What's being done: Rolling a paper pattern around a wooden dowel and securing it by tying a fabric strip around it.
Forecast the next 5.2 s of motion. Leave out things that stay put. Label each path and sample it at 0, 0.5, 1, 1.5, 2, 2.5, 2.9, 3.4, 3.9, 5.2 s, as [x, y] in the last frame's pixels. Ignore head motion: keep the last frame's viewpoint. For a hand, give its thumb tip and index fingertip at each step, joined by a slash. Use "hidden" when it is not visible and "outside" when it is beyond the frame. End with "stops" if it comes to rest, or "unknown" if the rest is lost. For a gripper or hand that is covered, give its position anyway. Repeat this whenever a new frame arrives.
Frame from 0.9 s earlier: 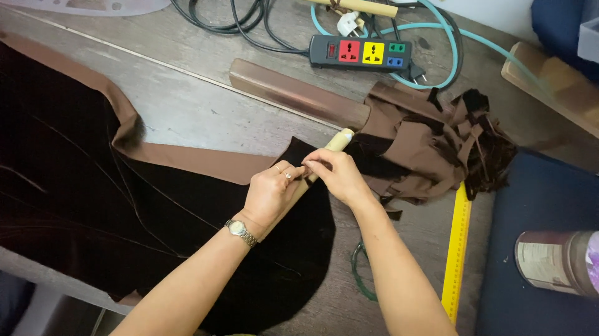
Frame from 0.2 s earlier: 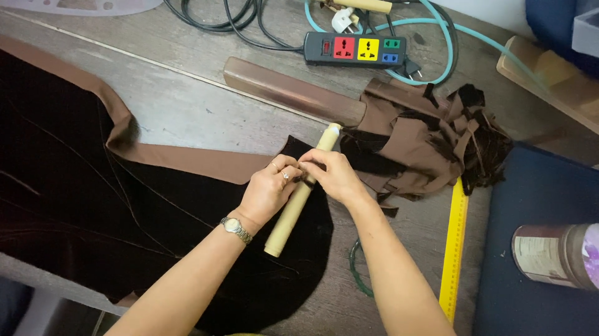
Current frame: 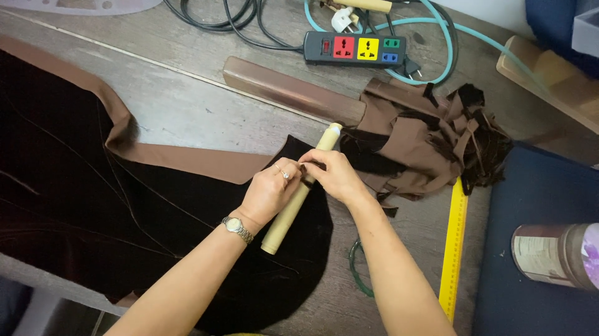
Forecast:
left hand: [297, 177]/[295, 179] [292, 176]/[296, 174] [296, 184]/[294, 178] [297, 180]/[298, 179] [305, 182]/[300, 186] [309, 185]/[303, 189] [311, 188]/[303, 182] [300, 181]/[293, 175] [303, 179]/[294, 176] [314, 195]/[302, 171]
right hand: [304, 165]/[296, 162] [303, 167]/[296, 163] [304, 166]/[300, 166] [303, 167]/[300, 162] [305, 171]/[303, 165] [306, 169]/[303, 166] [305, 165]/[303, 158] [303, 185]/[304, 183] [307, 185]/[309, 180] [364, 237]/[379, 213]

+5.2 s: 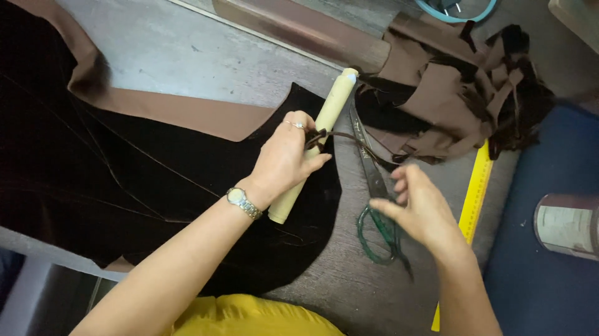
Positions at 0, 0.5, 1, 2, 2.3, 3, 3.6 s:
rolled cream paper pattern: [314, 146] [310, 150] [313, 153] [313, 153] [313, 153] [325, 149] [314, 146]
narrow brown fabric strip: [325, 134] [344, 136] [325, 136] stops
green-handled tailor scissors: [376, 189] [379, 188] [404, 208] [400, 201] [403, 193] stops
bunch of dark brown fabric scraps: [511, 91] [511, 91] [511, 91] [511, 91] [511, 91] [532, 91] [572, 75]
left hand: [324, 158]/[311, 129] [331, 154]/[333, 126] [348, 113]/[327, 111] [355, 99]/[349, 102] [422, 104]/[414, 103] [365, 125]/[356, 91] [327, 158]/[314, 114]
right hand: [377, 206]/[396, 180] [381, 226]/[395, 194] [395, 226]/[419, 229] [388, 219]/[415, 216] [409, 232]/[420, 198] outside outside

